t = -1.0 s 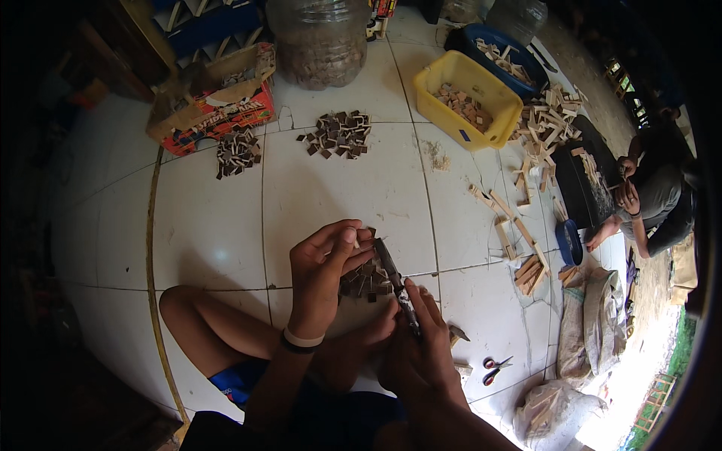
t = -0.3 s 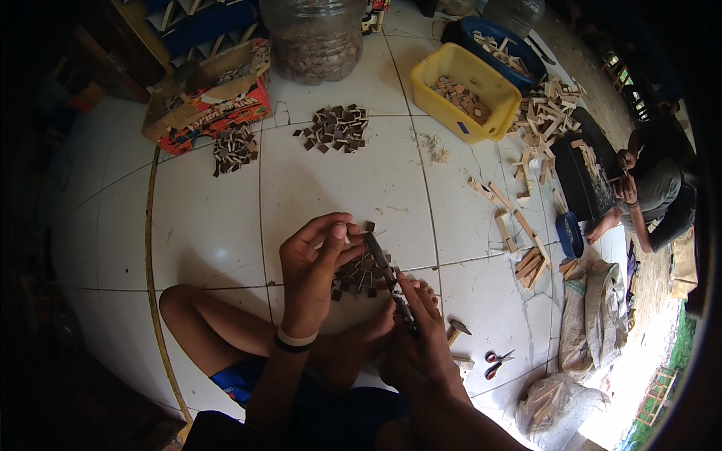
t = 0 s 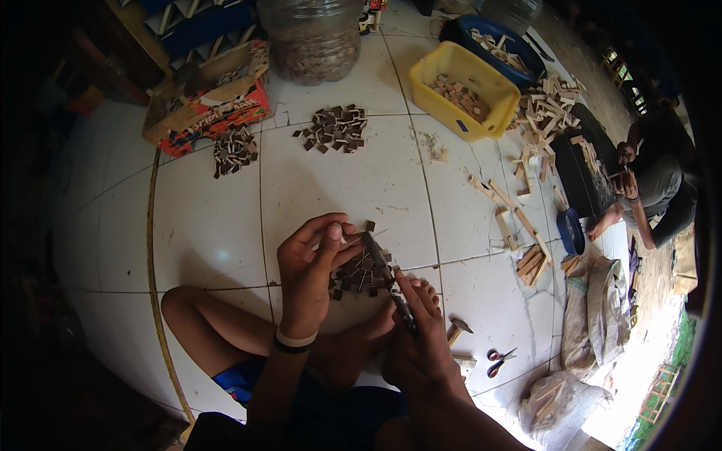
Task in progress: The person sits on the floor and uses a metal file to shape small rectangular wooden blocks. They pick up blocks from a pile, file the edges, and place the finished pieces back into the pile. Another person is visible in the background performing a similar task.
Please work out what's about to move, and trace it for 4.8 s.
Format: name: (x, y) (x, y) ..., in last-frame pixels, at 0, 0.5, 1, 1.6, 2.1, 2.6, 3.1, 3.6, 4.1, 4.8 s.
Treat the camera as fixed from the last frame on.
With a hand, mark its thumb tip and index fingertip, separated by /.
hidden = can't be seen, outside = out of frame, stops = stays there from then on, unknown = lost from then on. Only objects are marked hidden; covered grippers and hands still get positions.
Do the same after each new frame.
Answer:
metal pliers with patterned handles: (390, 281) (390, 282) (389, 282) (384, 282) (374, 294) (366, 311) (376, 302) (376, 289) (385, 283) (384, 283)
small dark square wooden block: (349, 236) (349, 237) (347, 237) (337, 235) (334, 244) (327, 266) (337, 248) (338, 238) (356, 250) (352, 249)
left hand: (337, 224)/(347, 217) (337, 225)/(348, 219) (332, 225)/(344, 219) (323, 227)/(336, 217) (330, 252)/(350, 227) (338, 280)/(349, 267) (342, 263)/(355, 244) (333, 246)/(344, 230) (354, 260)/(362, 237) (351, 259)/(357, 238)
right hand: (402, 318)/(399, 275) (400, 318)/(399, 275) (403, 319)/(398, 276) (403, 319)/(395, 276) (392, 304)/(409, 277) (392, 308)/(403, 275) (391, 323)/(382, 286) (383, 298)/(415, 278) (386, 343)/(382, 300) (387, 343)/(377, 300)

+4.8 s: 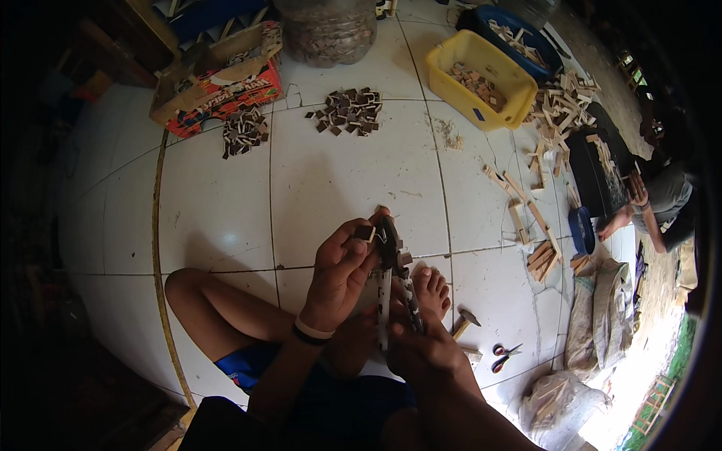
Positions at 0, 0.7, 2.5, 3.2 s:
metal pliers with patterned handles: (395, 271) (395, 273) (415, 269) (408, 270)
small dark square wooden block: (364, 233) (367, 235) (389, 142) (389, 142)
left hand: (364, 243)/(370, 223) (365, 242)/(375, 223) (386, 229)/(384, 223) (390, 234)/(390, 205)
right hand: (396, 333)/(386, 288) (387, 303)/(404, 276) (420, 308)/(421, 267) (404, 322)/(406, 285)

